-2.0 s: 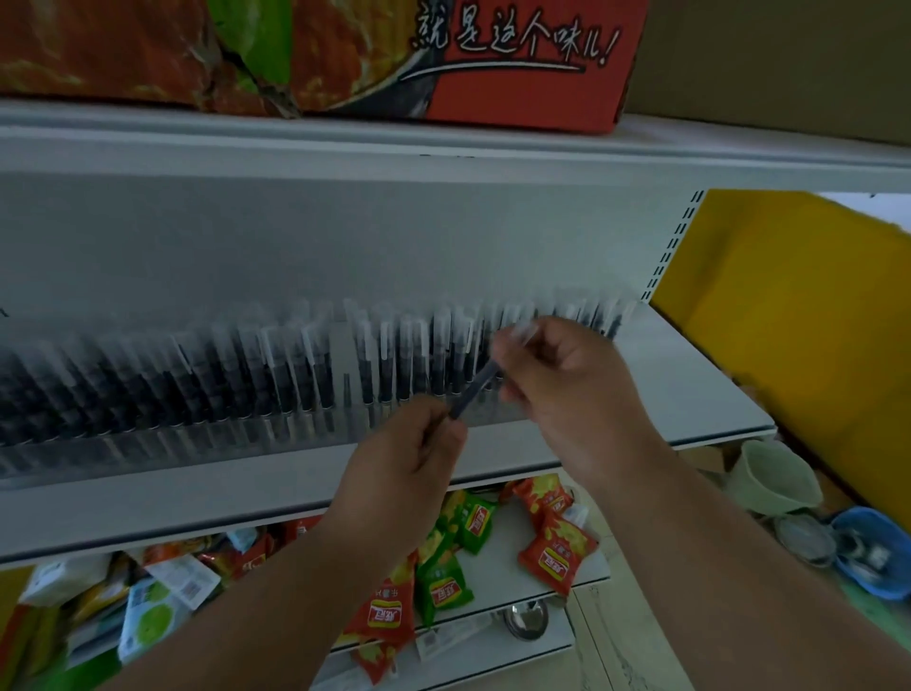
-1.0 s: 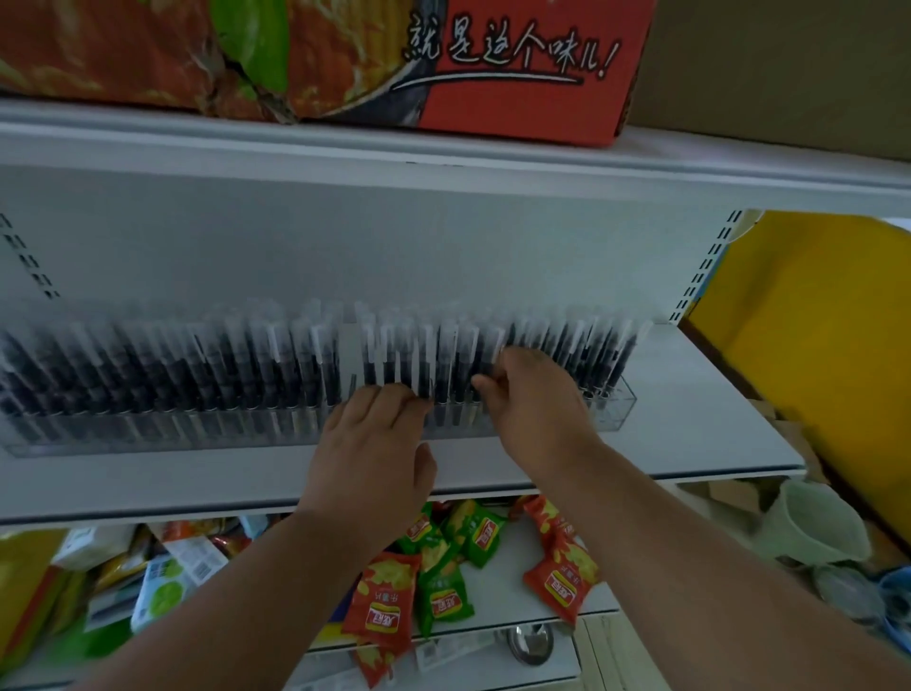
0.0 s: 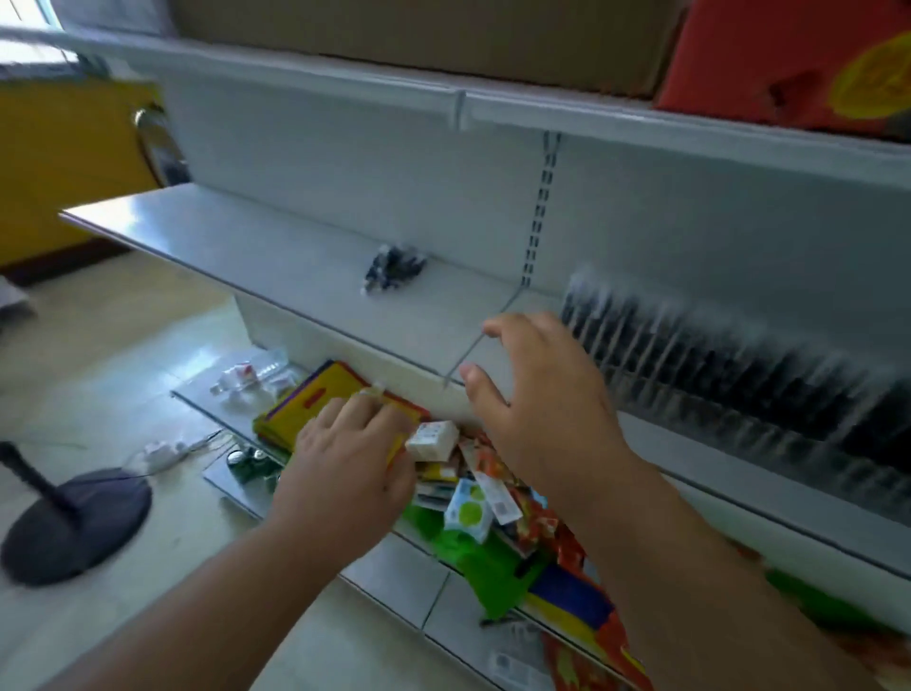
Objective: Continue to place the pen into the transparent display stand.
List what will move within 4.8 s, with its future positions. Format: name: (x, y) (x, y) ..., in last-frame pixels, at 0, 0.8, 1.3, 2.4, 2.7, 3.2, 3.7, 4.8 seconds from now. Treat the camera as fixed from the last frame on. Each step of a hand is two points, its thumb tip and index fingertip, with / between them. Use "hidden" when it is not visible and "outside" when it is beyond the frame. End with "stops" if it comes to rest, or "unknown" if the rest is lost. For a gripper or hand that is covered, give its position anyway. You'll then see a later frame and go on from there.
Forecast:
black pen with clear cap: hidden hidden hidden (359, 248) (368, 223) (482, 281) (884, 552) outside
black pen with clear cap: hidden hidden hidden (312, 213) (311, 218) (420, 281) (667, 454) outside
black pen with clear cap: hidden hidden hidden (303, 214) (302, 219) (415, 276) (656, 438) outside
left hand: (404, 457)/(401, 436) (315, 304)/(319, 295) (372, 271)/(363, 257) (289, 241)/(293, 240) (294, 241)/(298, 238) (407, 294)/(396, 308) (646, 463)/(604, 495) outside
right hand: (469, 361)/(485, 328) (342, 251)/(360, 238) (380, 245)/(400, 239) (358, 255)/(372, 245) (350, 250)/(363, 244) (464, 289)/(461, 281) (889, 520)/(867, 529) outside

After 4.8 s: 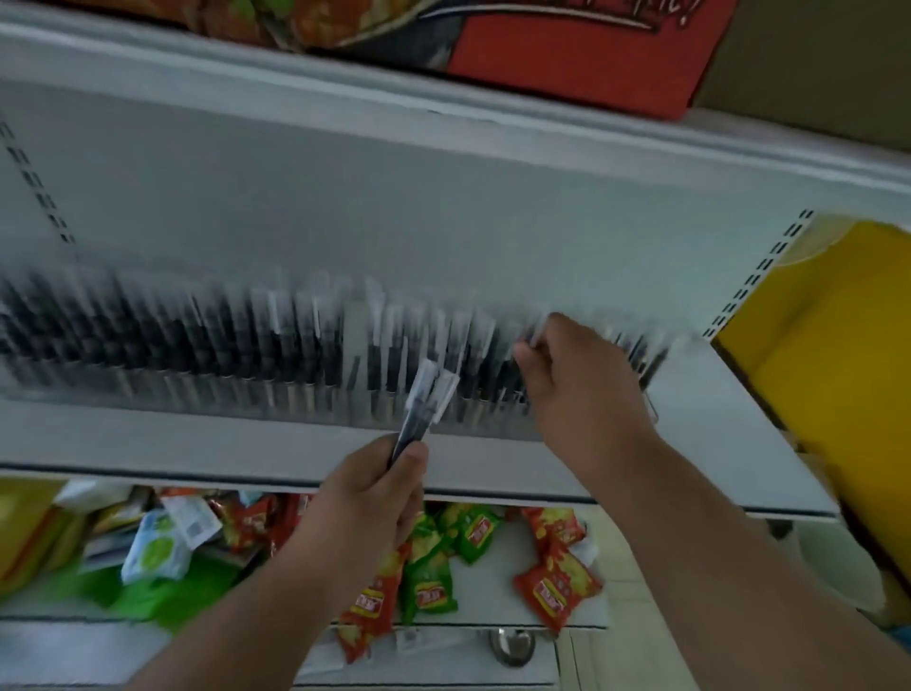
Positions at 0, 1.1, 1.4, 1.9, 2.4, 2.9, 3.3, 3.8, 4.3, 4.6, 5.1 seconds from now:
black pen with clear cap: (431, 413) (557, 340) (548, 368) (539, 370) hidden hidden hidden hidden hidden hidden hidden
black pen with clear cap: (413, 410) (440, 396) (446, 402) (461, 392) (508, 403) (575, 347) (562, 366) hidden hidden hidden hidden
left hand: (420, 447)/(405, 484) (434, 434)/(441, 469) (441, 440)/(448, 473) (457, 428)/(465, 462) (504, 427)/(501, 459) (475, 440)/(467, 405) (466, 439)/(467, 406) (469, 438)/(469, 403) (199, 518)/(192, 478) outside outside
right hand: (522, 338)/(543, 366) (562, 314)/(571, 337) (542, 340)/(557, 363) (528, 344)/(548, 367) (531, 355)/(527, 380) (599, 314)/(598, 316) (557, 352)/(570, 362) (565, 362)/(591, 358) (229, 405)/(241, 365) outside outside

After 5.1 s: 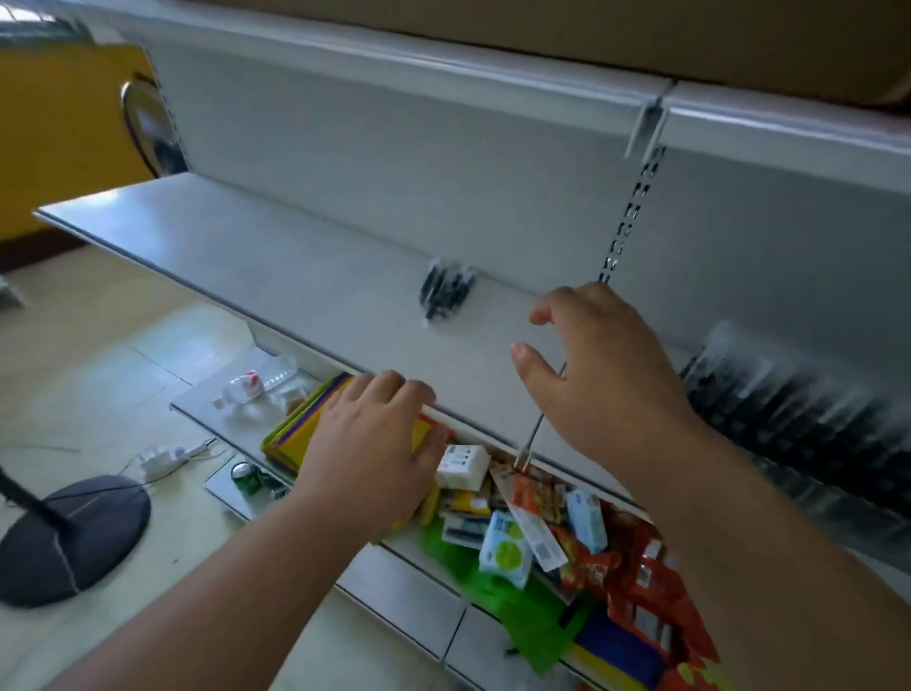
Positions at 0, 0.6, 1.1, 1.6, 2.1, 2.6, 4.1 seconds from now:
black pen with clear cap: hidden hidden (424, 285) (424, 285) (423, 285) (427, 315) outside
black pen with clear cap: hidden hidden (424, 272) (424, 264) (357, 216) (409, 239) outside
black pen with clear cap: hidden hidden (418, 271) (413, 267) (340, 221) (384, 244) outside
left hand: (445, 424)/(434, 402) (413, 292)/(408, 285) (415, 286)/(411, 277) (406, 281)/(395, 285) (322, 252)/(327, 270) (367, 278)/(380, 281) outside
right hand: (512, 339)/(528, 313) (452, 266)/(472, 264) (448, 267)/(469, 267) (445, 271)/(462, 272) (427, 297)/(439, 302) (434, 340)/(433, 340) outside

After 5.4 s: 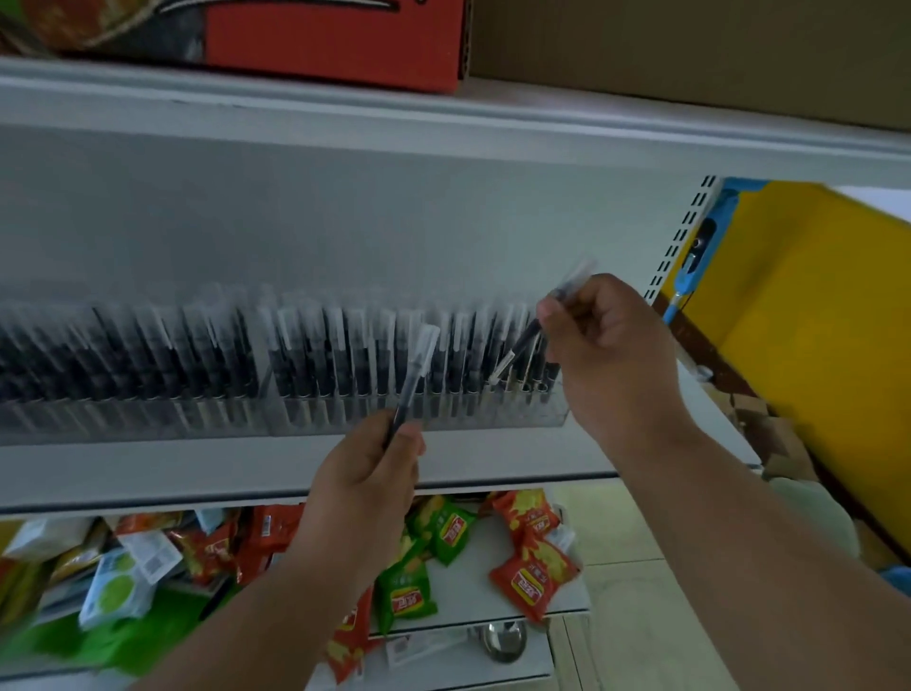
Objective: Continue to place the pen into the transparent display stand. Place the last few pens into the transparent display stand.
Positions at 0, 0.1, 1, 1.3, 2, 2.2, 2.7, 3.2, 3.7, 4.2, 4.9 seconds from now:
black pen with clear cap: (411, 385) (415, 384) (495, 377) (546, 328) (521, 367) hidden hidden hidden hidden hidden hidden
left hand: (407, 428)/(418, 464) (410, 429)/(421, 465) (472, 422)/(471, 448) (457, 430)/(448, 400) (448, 444)/(442, 401) (448, 449)/(443, 400) (250, 527)/(250, 491) outside outside outside outside
right hand: (546, 296)/(553, 320) (527, 309)/(540, 332) (501, 348)/(502, 375) (557, 297)/(555, 307) (515, 355)/(535, 376) (505, 381)/(525, 365) (288, 427)/(306, 369) outside outside outside outside

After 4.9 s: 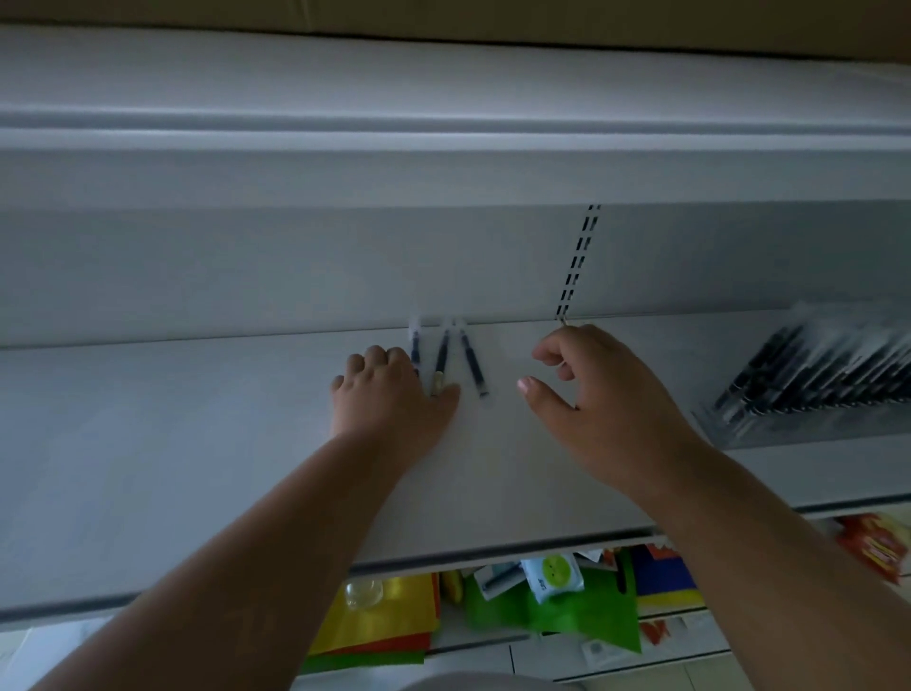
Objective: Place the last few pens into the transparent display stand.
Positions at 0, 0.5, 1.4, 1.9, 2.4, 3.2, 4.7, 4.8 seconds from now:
black pen with clear cap: (473, 360) (473, 360) (527, 379) outside outside outside hidden hidden
black pen with clear cap: (441, 358) (424, 336) (421, 374) (737, 424) outside outside outside outside
black pen with clear cap: (414, 353) (414, 342) (398, 373) (673, 401) outside outside outside outside
left hand: (445, 381)/(401, 364) (405, 365)/(395, 386) (411, 430)/(434, 425) (812, 492)/(839, 527) outside outside outside outside
right hand: (524, 382)/(535, 357) (516, 374)/(525, 352) (516, 400)/(526, 407) outside outside outside outside outside

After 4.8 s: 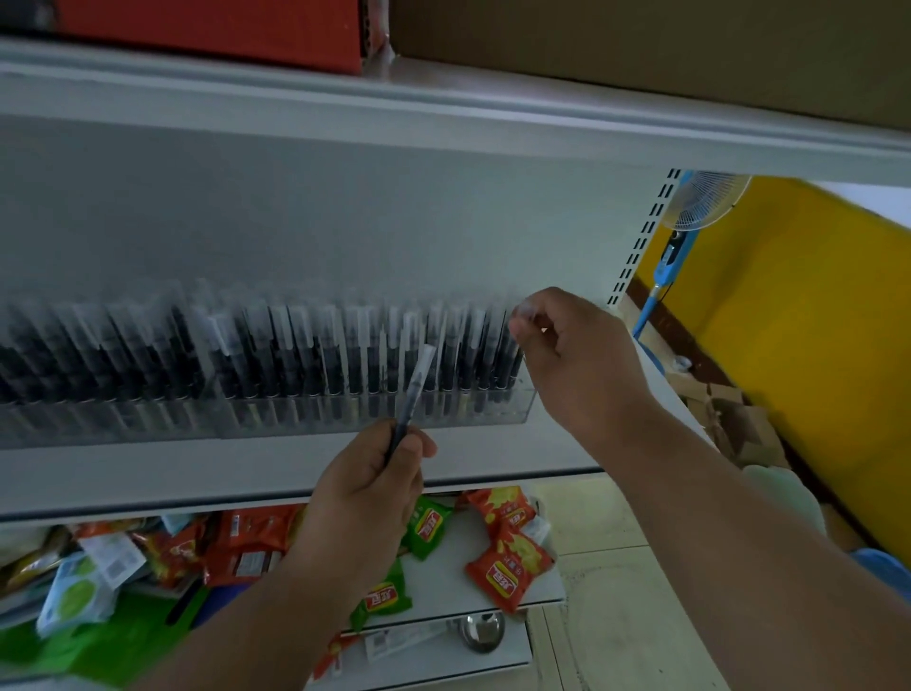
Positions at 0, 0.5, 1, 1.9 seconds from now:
black pen with clear cap: (411, 400) (416, 401) (485, 395) (528, 362)
left hand: (405, 440)/(428, 456) (410, 442)/(433, 457) (480, 427)/(486, 447) (428, 437)/(423, 396)
right hand: (519, 311)/(518, 319) (510, 331)/(529, 352) (499, 362)/(499, 382) (529, 339)/(538, 351)

